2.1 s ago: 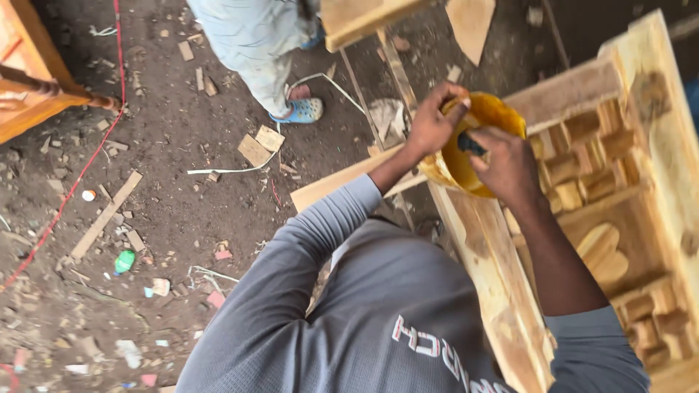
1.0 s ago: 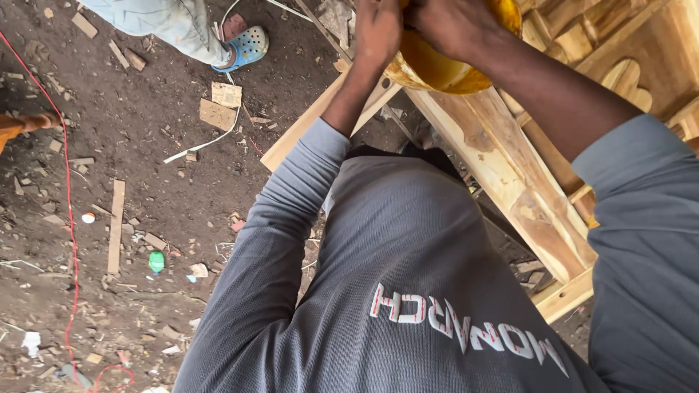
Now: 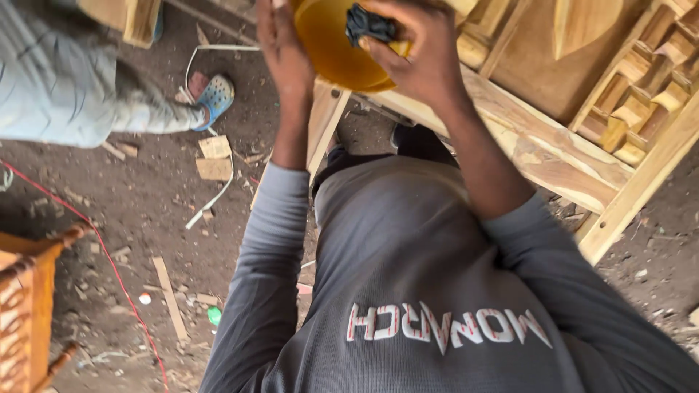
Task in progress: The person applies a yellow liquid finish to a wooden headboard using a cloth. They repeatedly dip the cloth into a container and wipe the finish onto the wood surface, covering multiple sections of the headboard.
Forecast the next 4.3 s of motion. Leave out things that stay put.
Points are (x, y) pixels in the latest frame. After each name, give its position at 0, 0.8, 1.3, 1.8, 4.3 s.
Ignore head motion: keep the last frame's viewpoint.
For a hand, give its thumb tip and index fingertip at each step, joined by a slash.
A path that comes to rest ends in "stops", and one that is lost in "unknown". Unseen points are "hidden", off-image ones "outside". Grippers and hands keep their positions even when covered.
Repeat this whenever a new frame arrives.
yellow plastic container: (345, 42) (374, 44) (370, 58) (370, 54) (378, 31)
dark wadded cloth: (369, 25) hidden hidden hidden (420, 18)
left hand: (282, 19)/outside (302, 23)/(312, 13) (303, 45)/(301, 29) (291, 37)/(292, 28) (305, 2)/outside
right hand: (368, 44)/(370, 5) (425, 11)/(426, 2) (450, 12)/(451, 0) (455, 4)/outside (417, 19)/(417, 12)

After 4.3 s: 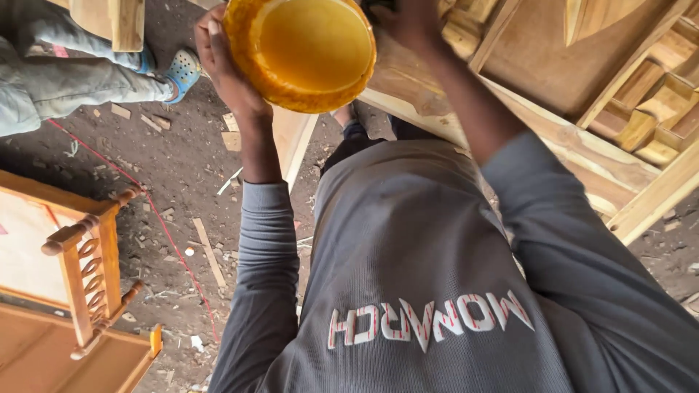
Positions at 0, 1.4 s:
yellow plastic container: (301, 49) (345, 65)
dark wadded cloth: (378, 9) (319, 67)
left hand: (212, 34)/(234, 19) (263, 25)/(271, 22)
right hand: (373, 11)/(375, 1) (332, 83)/(312, 59)

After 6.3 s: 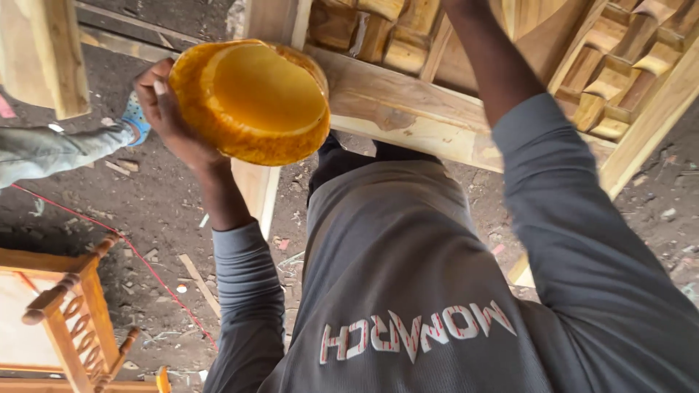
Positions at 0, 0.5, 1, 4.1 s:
left hand: (165, 87)/(172, 69) (171, 88)/(170, 60) (155, 80)/(157, 57) (174, 77)/(177, 67)

